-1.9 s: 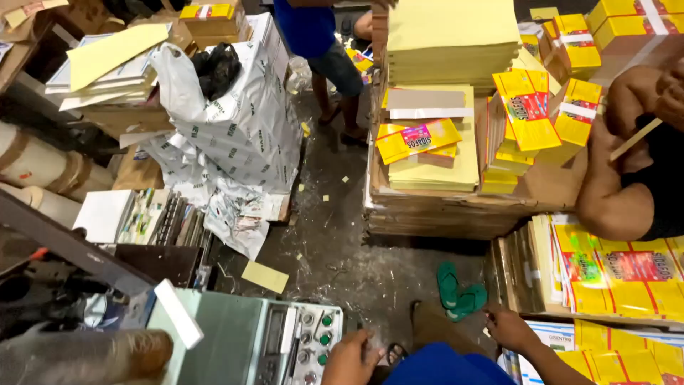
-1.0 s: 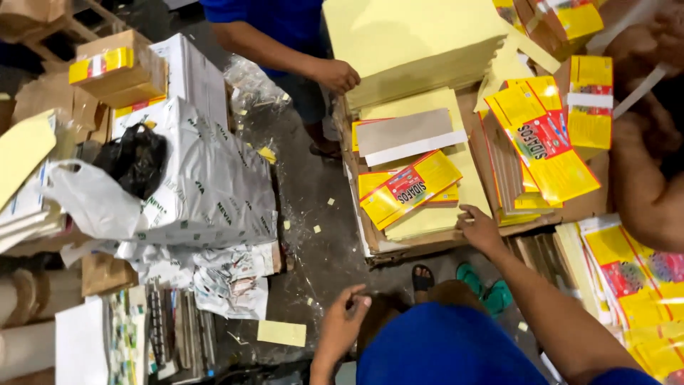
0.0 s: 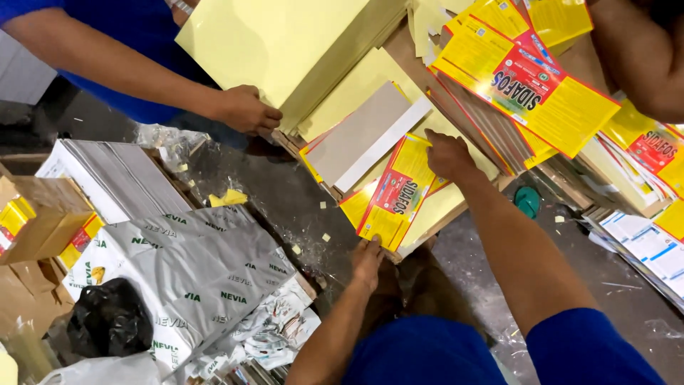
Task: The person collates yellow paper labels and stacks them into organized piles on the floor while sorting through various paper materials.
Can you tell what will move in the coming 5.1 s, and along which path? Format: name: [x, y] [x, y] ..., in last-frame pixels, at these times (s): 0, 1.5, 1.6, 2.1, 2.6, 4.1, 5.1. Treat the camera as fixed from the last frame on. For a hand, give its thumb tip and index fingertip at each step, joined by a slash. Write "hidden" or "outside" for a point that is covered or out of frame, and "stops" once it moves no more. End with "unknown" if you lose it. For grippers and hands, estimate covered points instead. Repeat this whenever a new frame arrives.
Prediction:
stack of yellow SIDAFOS labels: [398, 191] [404, 201] [409, 207] [403, 219] [387, 190] [414, 178] [414, 178]
white paper strip with yellow backing: [383, 144] [383, 144] [383, 144] [383, 144] [383, 144] [383, 144] [432, 148]
left hand: [375, 239]/[379, 236] [386, 247]/[385, 242] [387, 252]/[381, 243] [363, 246]/[359, 243] [355, 214]/[352, 210] [361, 234]/[363, 232] [419, 155]/[427, 154]
right hand: [429, 152]/[429, 132] [437, 174]/[440, 154] [445, 178]/[453, 160] [458, 206]/[464, 182] [437, 169]/[445, 153] [439, 125]/[439, 124] [463, 195]/[462, 197]

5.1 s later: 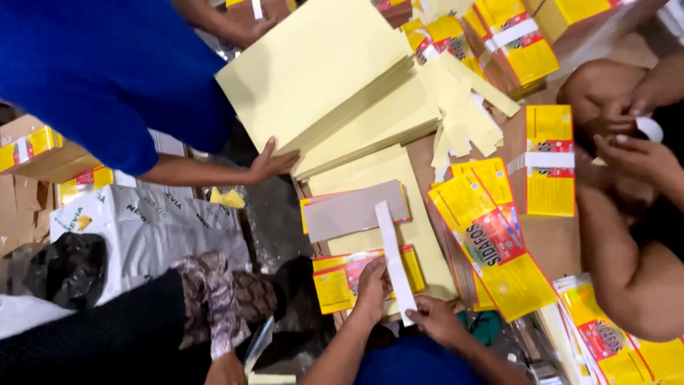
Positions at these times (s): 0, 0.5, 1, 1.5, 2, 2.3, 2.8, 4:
white paper strip with yellow backing: [395, 262] [402, 258] [488, 159] [410, 303] [405, 308] [396, 329] [391, 367] [348, 329]
left hand: [383, 263]/[390, 265] [389, 234]/[399, 234] [342, 251]/[350, 243] [362, 254]/[366, 247] [372, 253]/[373, 253] [355, 272]/[354, 267] [349, 281]/[353, 278] [343, 319]/[346, 318]
right hand: [407, 314]/[408, 313] [409, 299]/[406, 290] [484, 161]/[481, 144] [399, 293]/[398, 298] [385, 271]/[394, 261] [364, 283]/[374, 271] [396, 290]/[395, 293] [350, 329]/[358, 319]

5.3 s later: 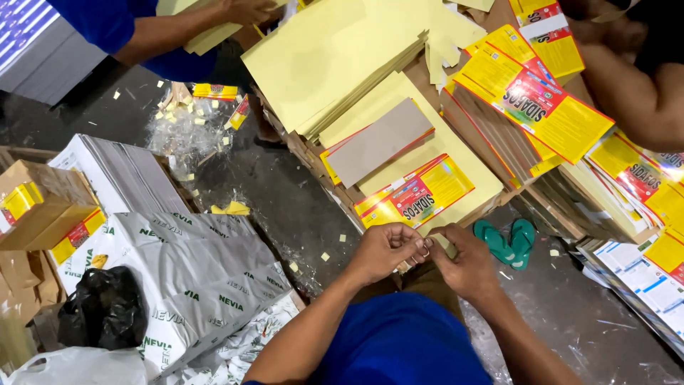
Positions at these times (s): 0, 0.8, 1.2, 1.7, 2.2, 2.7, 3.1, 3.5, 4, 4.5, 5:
white paper strip with yellow backing: [433, 242] [433, 244] [437, 246] [434, 247] [435, 247] [431, 250] [428, 282] [435, 278] [445, 265] [434, 244] [433, 241]
left hand: [419, 242]/[421, 244] [417, 245]/[419, 247] [420, 246]/[424, 250] [421, 247]/[423, 249] [424, 249]/[425, 250] [416, 253]/[420, 257] [415, 263]/[415, 267] [423, 253]/[430, 258] [428, 242]/[443, 244] [438, 252]/[429, 219] [429, 249]/[428, 227]
right hand: [429, 243]/[433, 235] [431, 247]/[432, 239] [433, 247]/[435, 243] [434, 249]/[436, 239] [435, 251]/[436, 241] [429, 253]/[423, 238] [434, 271]/[427, 264] [446, 270]/[438, 265] [459, 242]/[456, 233] [456, 238]/[450, 230] [450, 253]/[442, 244]

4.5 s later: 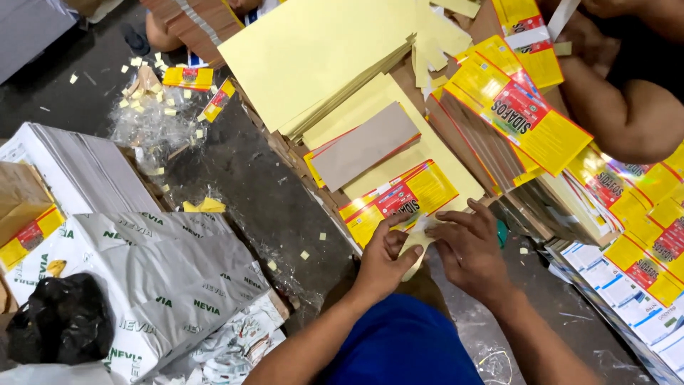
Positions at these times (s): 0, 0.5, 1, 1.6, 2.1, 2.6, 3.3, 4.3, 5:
stack of yellow SIDAFOS labels: [399, 201] [399, 201] [399, 201] [399, 201] [399, 201] [407, 210] [460, 217] [479, 242] [479, 237]
white paper strip with yellow backing: [416, 246] [414, 241] [401, 246] [439, 200] [398, 115] [387, 122] stops
gray cardboard sheet: [364, 147] [364, 147] [364, 147] [364, 147] [364, 147] [364, 147] [364, 147] [369, 166] [346, 186]
left hand: [419, 253]/[409, 218] [409, 248]/[408, 226] [383, 237]/[385, 202] [437, 265]/[461, 248] [369, 250]/[349, 242] [377, 260]/[362, 263] [428, 283]/[437, 259] [339, 192]/[324, 197] [317, 193]/[316, 182]
right hand: [438, 240]/[433, 232] [431, 254]/[424, 245] [463, 234]/[461, 225] [440, 204]/[440, 206] [418, 135]/[413, 118] [457, 195]/[465, 172] [487, 194]/[477, 194] [538, 256]/[526, 239] [543, 252]/[531, 229]

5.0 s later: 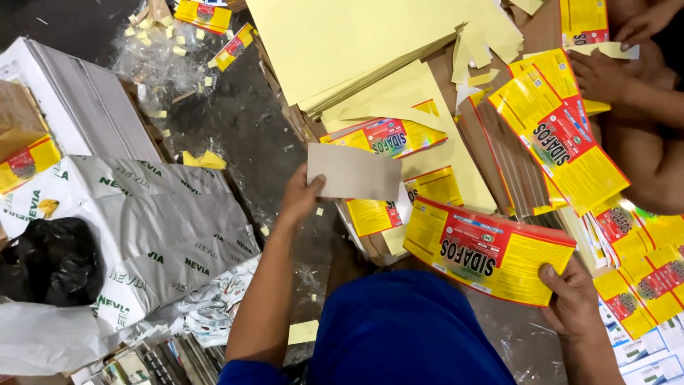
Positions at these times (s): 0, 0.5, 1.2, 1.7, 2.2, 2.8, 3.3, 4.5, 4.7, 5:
stack of yellow SIDAFOS labels: [486, 250] [403, 255] [392, 279] [375, 239] [406, 219] [426, 208] [418, 215] [418, 229] stops
left hand: [324, 177]/[323, 165] [323, 223]/[347, 213] [344, 261]/[353, 232] [338, 249]/[319, 234] [368, 240]/[352, 225] [348, 223]/[351, 209] [335, 230]/[346, 208] [347, 241]/[349, 207] [339, 240]/[347, 206] [345, 242]/[348, 217]
right hand: [542, 268]/[533, 243] [491, 234]/[475, 214] [460, 192]/[437, 182] [434, 182]/[431, 164] [449, 204]/[453, 178] [454, 180]/[448, 172] [463, 145]/[435, 151] [436, 172]/[409, 187] [432, 171]/[404, 184] [433, 167]/[403, 181]

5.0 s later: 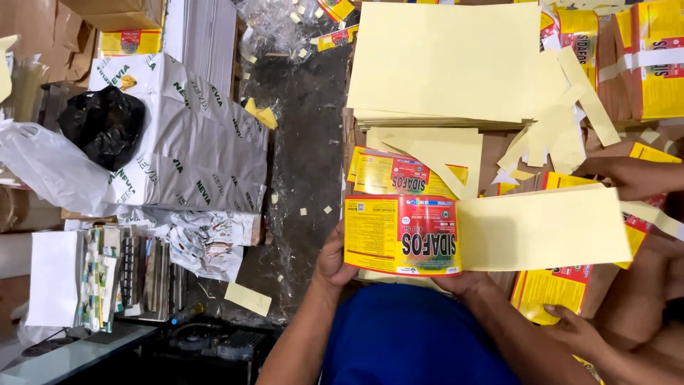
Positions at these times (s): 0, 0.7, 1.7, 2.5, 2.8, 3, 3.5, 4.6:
stack of yellow SIDAFOS labels: [417, 235] [415, 237] [411, 235] [416, 235] [412, 232] [412, 230] [417, 207] [417, 224]
left hand: [348, 232]/[364, 214] [349, 233]/[362, 217] [352, 231]/[371, 218] [349, 220]/[370, 209] [353, 226]/[373, 217] [351, 226]/[372, 217] [334, 205]/[368, 199] [331, 214]/[351, 209]
right hand: [459, 218]/[427, 215] [447, 230]/[418, 226] [450, 226]/[418, 219] [452, 224]/[418, 218] [451, 225]/[421, 221] [451, 228]/[420, 222] [501, 209]/[492, 200] [492, 201]/[473, 193]

